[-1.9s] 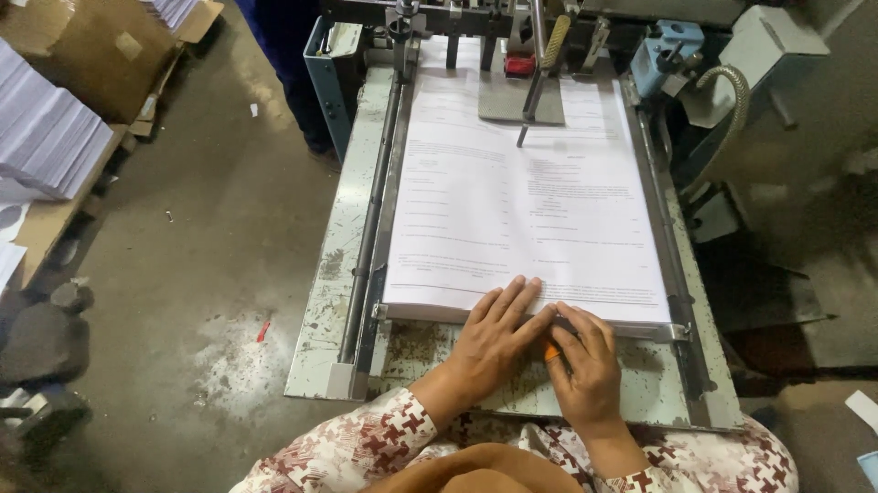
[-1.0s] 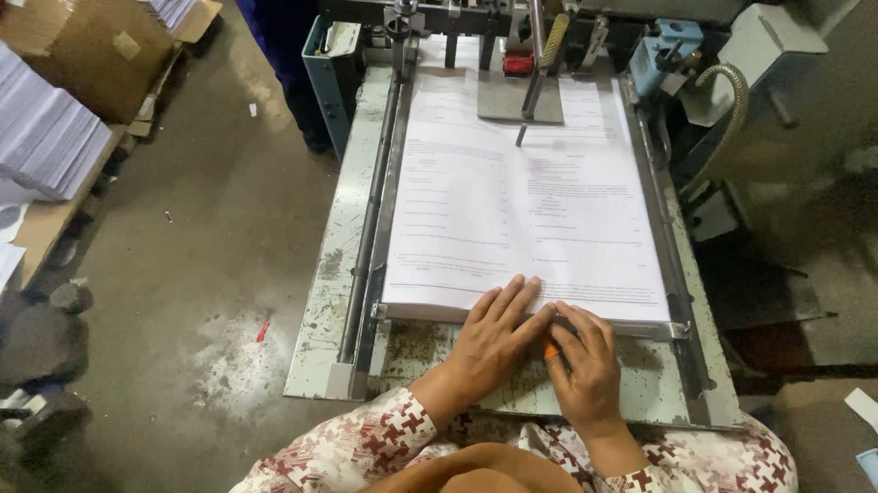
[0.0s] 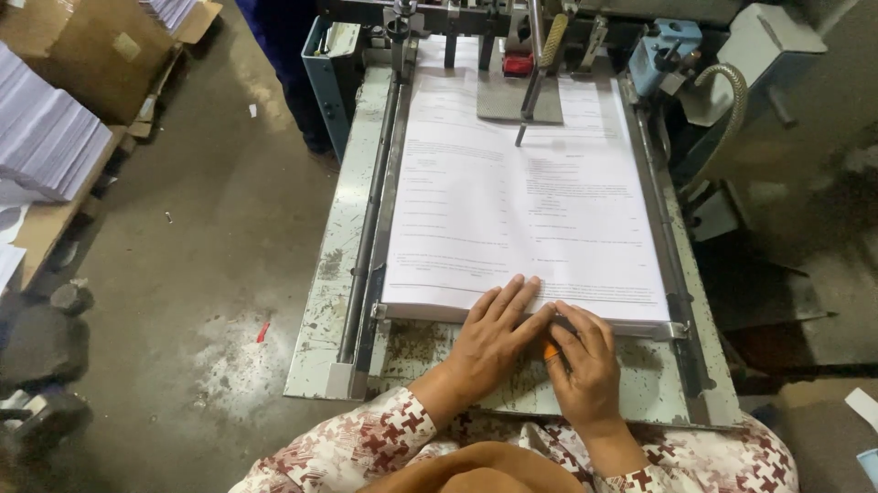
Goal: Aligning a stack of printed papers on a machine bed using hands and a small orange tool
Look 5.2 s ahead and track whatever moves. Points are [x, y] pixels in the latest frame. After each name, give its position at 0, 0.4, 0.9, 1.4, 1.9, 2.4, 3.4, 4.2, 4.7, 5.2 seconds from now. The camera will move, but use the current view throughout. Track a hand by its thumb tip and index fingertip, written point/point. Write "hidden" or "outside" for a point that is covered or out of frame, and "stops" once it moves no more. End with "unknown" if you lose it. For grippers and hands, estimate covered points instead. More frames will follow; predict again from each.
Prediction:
left hand: [513, 328]/[553, 304] [517, 330]/[552, 304] [518, 329]/[553, 303] [521, 329]/[553, 303] [521, 329]/[553, 303] [524, 329]/[552, 304] [544, 320]/[541, 303] [514, 320]/[546, 294] [536, 320]/[546, 297] [537, 321]/[548, 297]
right hand: [553, 344]/[549, 324] [553, 344]/[549, 325] [553, 343]/[548, 324] [553, 343]/[547, 325] [553, 342]/[549, 325] [552, 342]/[549, 324] [631, 330]/[619, 287] [650, 320]/[632, 286] [641, 323]/[638, 281] [651, 319]/[641, 283]

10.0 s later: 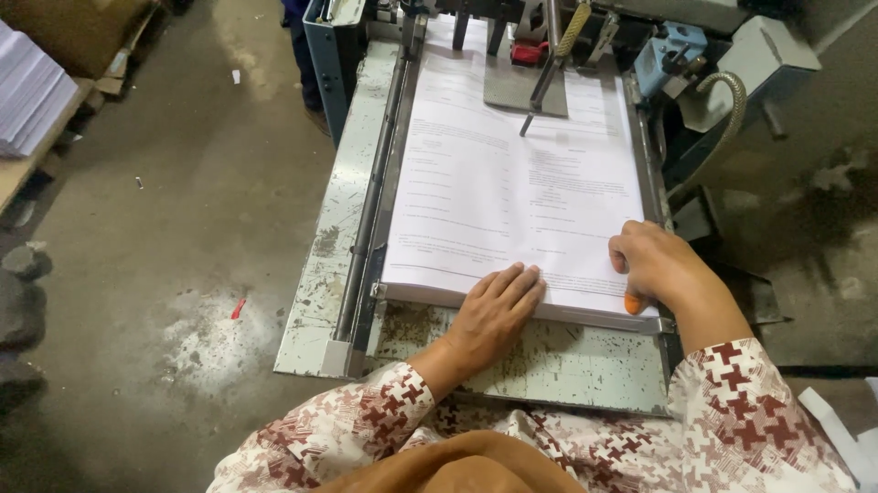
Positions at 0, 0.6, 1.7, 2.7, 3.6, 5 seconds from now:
left hand: [532, 308]/[543, 285] [530, 309]/[543, 285] [531, 310]/[544, 286] [527, 316]/[547, 290] [522, 331]/[556, 305] [510, 320]/[545, 294]

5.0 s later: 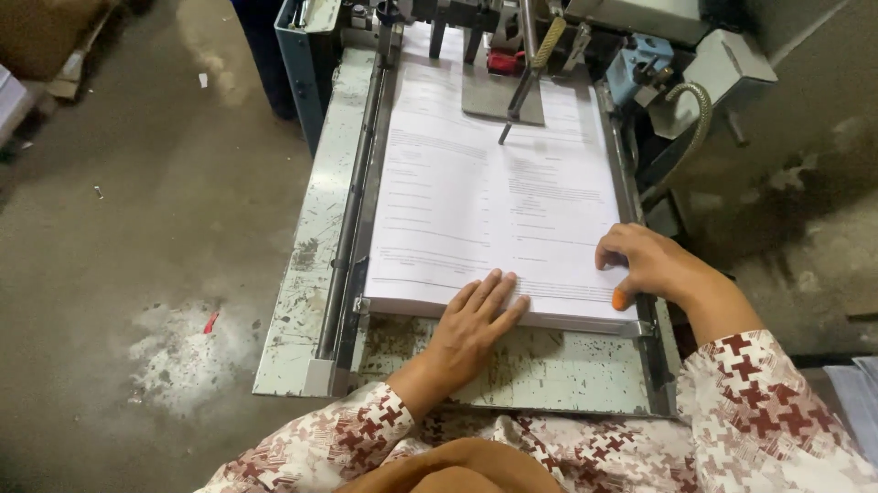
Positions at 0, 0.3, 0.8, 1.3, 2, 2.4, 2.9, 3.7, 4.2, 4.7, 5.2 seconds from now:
left hand: [492, 328]/[525, 302] [491, 333]/[525, 302] [494, 331]/[525, 301] [474, 325]/[526, 300] stops

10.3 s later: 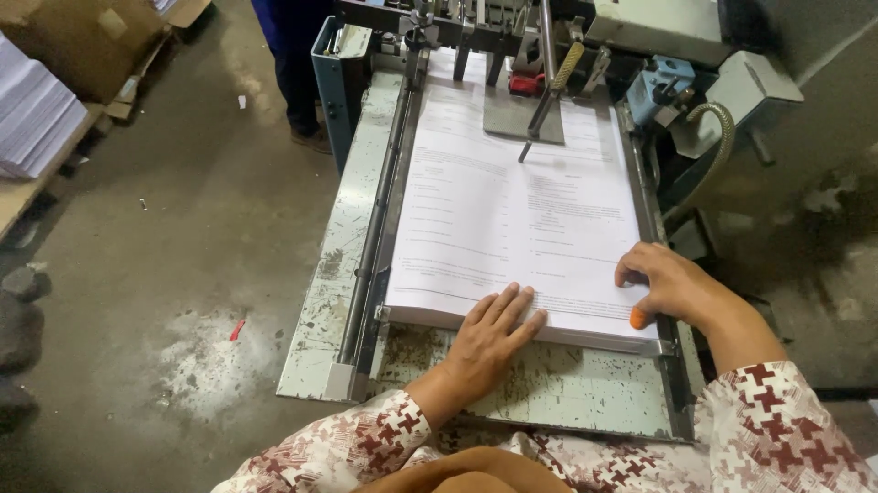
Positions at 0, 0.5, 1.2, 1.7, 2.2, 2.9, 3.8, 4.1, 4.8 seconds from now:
right hand: [643, 325]/[622, 290] [641, 325]/[622, 290] [644, 326]/[622, 289] [644, 325]/[622, 289] [632, 324]/[623, 287] [741, 332]/[742, 314] [734, 320]/[735, 310] [735, 316]/[734, 306] [737, 317]/[723, 304]

